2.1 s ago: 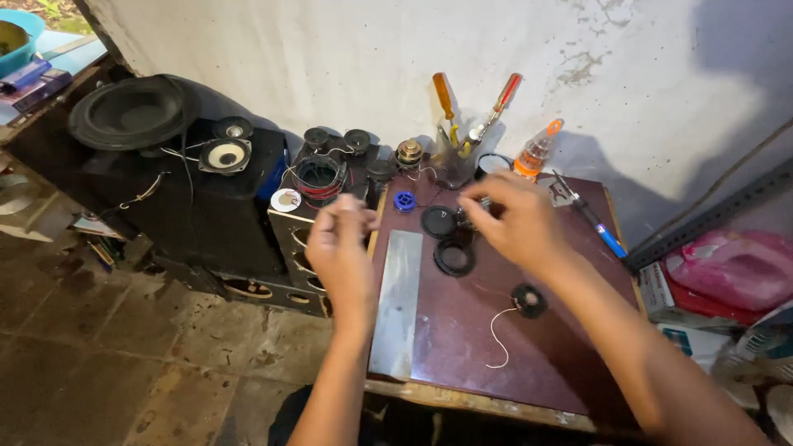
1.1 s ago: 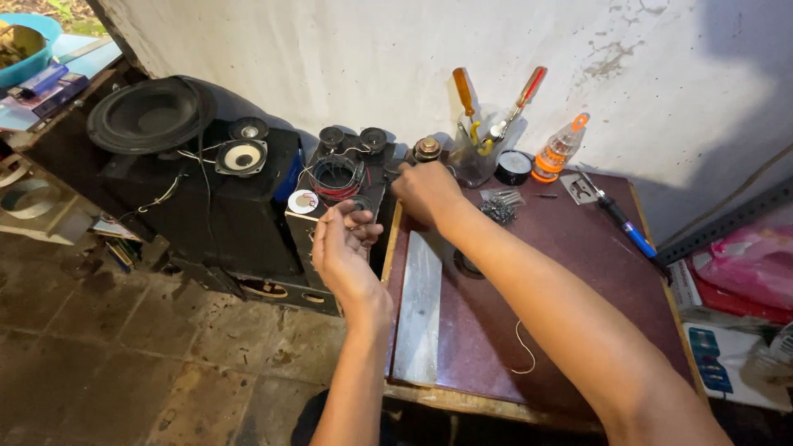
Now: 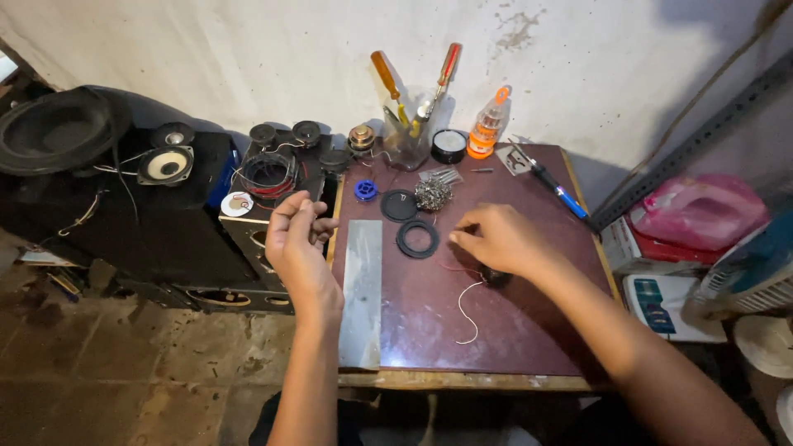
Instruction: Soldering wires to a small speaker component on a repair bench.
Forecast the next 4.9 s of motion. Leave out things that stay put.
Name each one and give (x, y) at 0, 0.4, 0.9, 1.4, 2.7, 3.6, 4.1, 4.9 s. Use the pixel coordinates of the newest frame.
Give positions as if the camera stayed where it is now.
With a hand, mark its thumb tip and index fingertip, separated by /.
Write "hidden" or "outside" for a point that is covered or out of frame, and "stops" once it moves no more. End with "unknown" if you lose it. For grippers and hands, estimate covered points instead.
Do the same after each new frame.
left hand: (308, 206)/(305, 198) (320, 205)/(314, 196) (400, 221)/(402, 210) (441, 254)/(453, 252) (484, 276)/(477, 257) (476, 278)/(485, 275) (478, 280)/(487, 280) (452, 268)/(461, 270)
right hand: (456, 239)/(457, 234) (428, 214)/(436, 218) (461, 187)/(462, 184) (464, 251)/(460, 251) (514, 254)/(512, 258) (499, 263)/(495, 266) (500, 270)/(496, 277) (484, 291)/(492, 290)

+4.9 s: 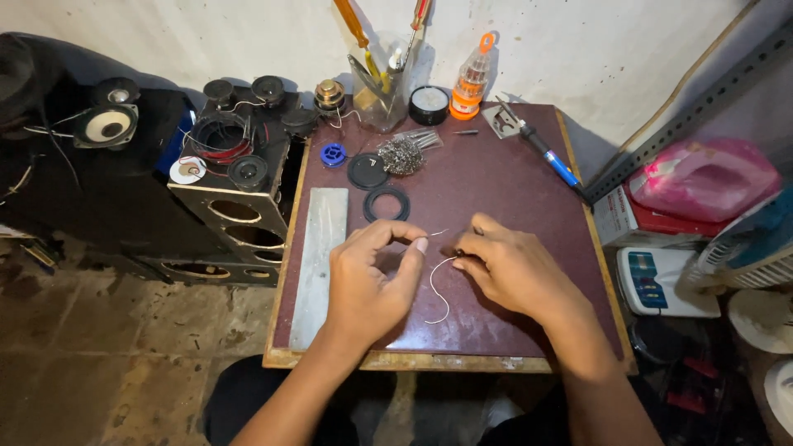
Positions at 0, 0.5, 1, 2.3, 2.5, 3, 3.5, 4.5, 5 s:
blue-handled soldering iron: (540, 146) (540, 146) (541, 146) (565, 133) (570, 136) (536, 200) (554, 213) (582, 238) (569, 254)
small round black speaker with red lead: (473, 245) (474, 248) (474, 248) (474, 248) (474, 248) (474, 248) (474, 248) (469, 251) (457, 249)
curved silvery solder wire: (436, 290) (451, 326) stops
thin dark wire with bare tip: (432, 234) (417, 230) (404, 224) hidden hidden (393, 291) (393, 291) hidden hidden
left hand: (416, 242)/(425, 244) (404, 237)/(409, 236) (402, 241)/(402, 224) (430, 269)/(422, 255) (436, 269)/(429, 255) (548, 218)/(530, 205) (567, 225)/(568, 212) (456, 254)/(466, 248) (445, 249)/(445, 231)
right hand: (459, 266)/(468, 265) (457, 289)/(453, 289) (539, 181)/(549, 169) (566, 155)/(580, 148) (570, 159)/(586, 152) (550, 215)/(555, 199) (592, 261)/(561, 233) (615, 234)/(587, 227) (592, 235)/(568, 234)

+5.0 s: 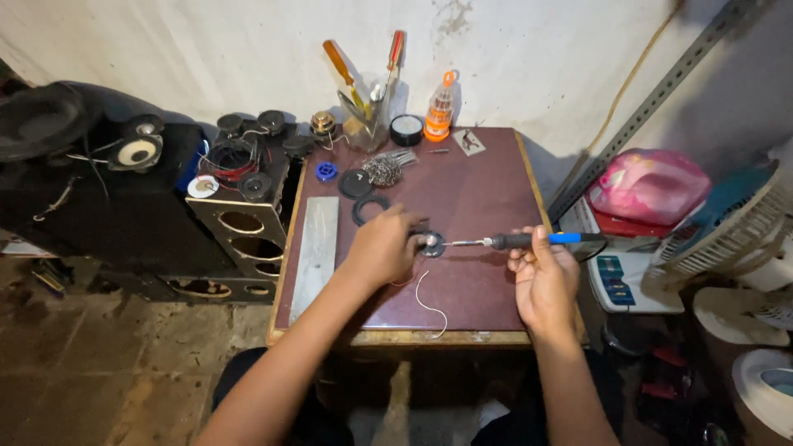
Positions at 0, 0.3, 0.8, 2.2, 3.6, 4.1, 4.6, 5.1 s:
blue-handled soldering iron: (520, 240) (517, 245) (511, 243) (577, 258) hidden hidden hidden (524, 247)
long gray rectangular block: (315, 255) (315, 255) (315, 255) (443, 181) (177, 335) (239, 426) hidden hidden
left hand: (420, 242)/(421, 228) (425, 251)/(437, 242) (422, 257)/(428, 235) (453, 179)/(419, 173) (203, 332)/(170, 329) (250, 444)/(231, 426) (238, 441)/(220, 432) (372, 250)/(377, 228)
right hand: (541, 226)/(523, 228) (532, 234)/(523, 232) (523, 232)/(518, 230) (594, 260)/(586, 259) unknown

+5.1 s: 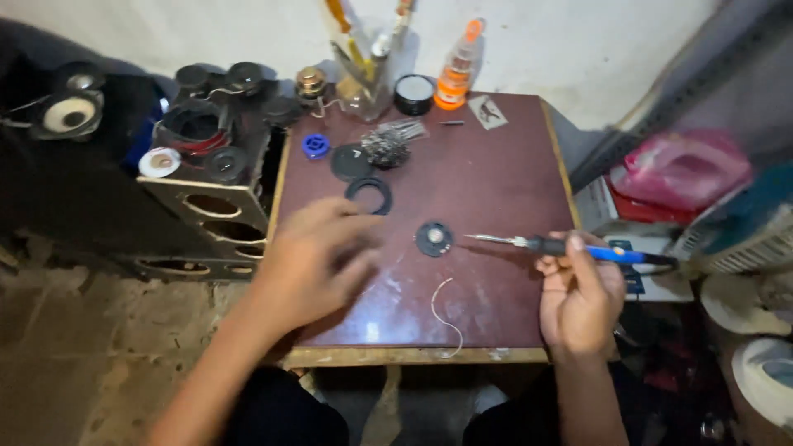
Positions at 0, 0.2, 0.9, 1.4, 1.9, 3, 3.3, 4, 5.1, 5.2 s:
left hand: (368, 254)/(376, 223) (429, 258)/(440, 211) (431, 257)/(443, 225) (438, 257)/(448, 218) stops
right hand: (574, 240)/(574, 237) (566, 243)/(566, 236) (555, 247)/(557, 239) (556, 241)/(552, 241) stops

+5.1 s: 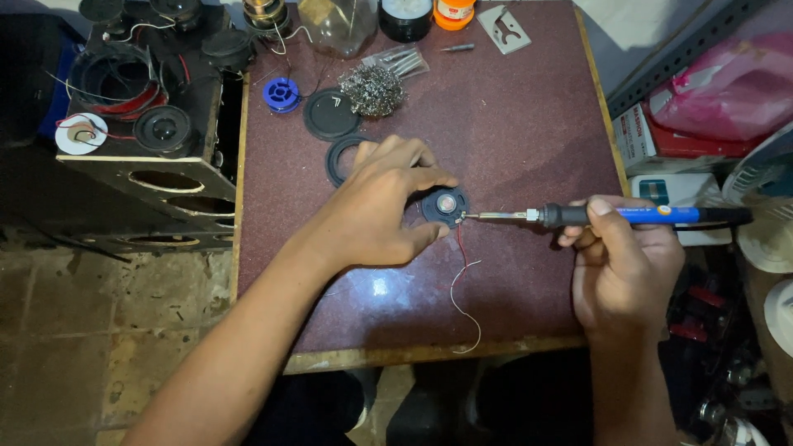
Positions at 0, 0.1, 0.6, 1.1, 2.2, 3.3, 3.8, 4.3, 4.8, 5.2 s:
left hand: (446, 236)/(458, 184) (446, 236)/(457, 183) (447, 237)/(457, 184) (447, 235)/(456, 184) (440, 237)/(452, 196) stops

